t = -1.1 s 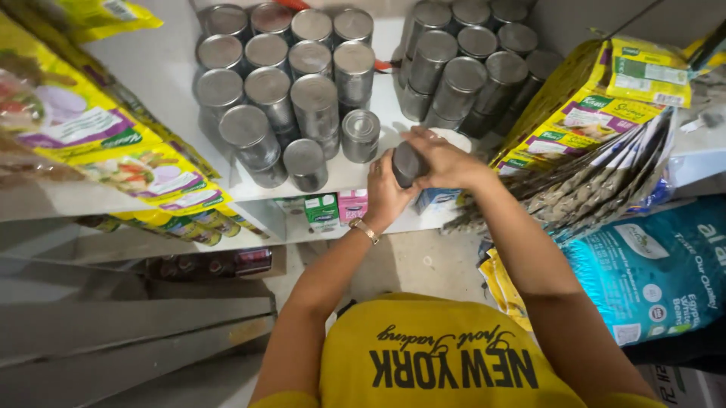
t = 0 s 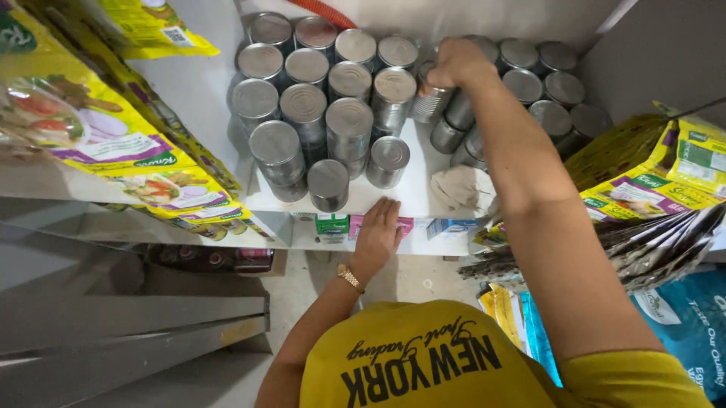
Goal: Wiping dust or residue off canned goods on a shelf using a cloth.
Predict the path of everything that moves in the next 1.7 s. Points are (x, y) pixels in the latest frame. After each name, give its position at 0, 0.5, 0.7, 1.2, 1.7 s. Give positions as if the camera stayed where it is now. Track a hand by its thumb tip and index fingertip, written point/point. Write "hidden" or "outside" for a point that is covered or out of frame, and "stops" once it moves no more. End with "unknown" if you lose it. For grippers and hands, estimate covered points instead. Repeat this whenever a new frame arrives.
silver unlabeled tin can: (431, 100) (421, 108) (419, 109) (423, 95) (423, 95)
right hand: (424, 95)/(446, 72) (422, 114)/(427, 71) (421, 95)/(421, 71) (405, 129)/(410, 116) (376, 171)/(401, 126)

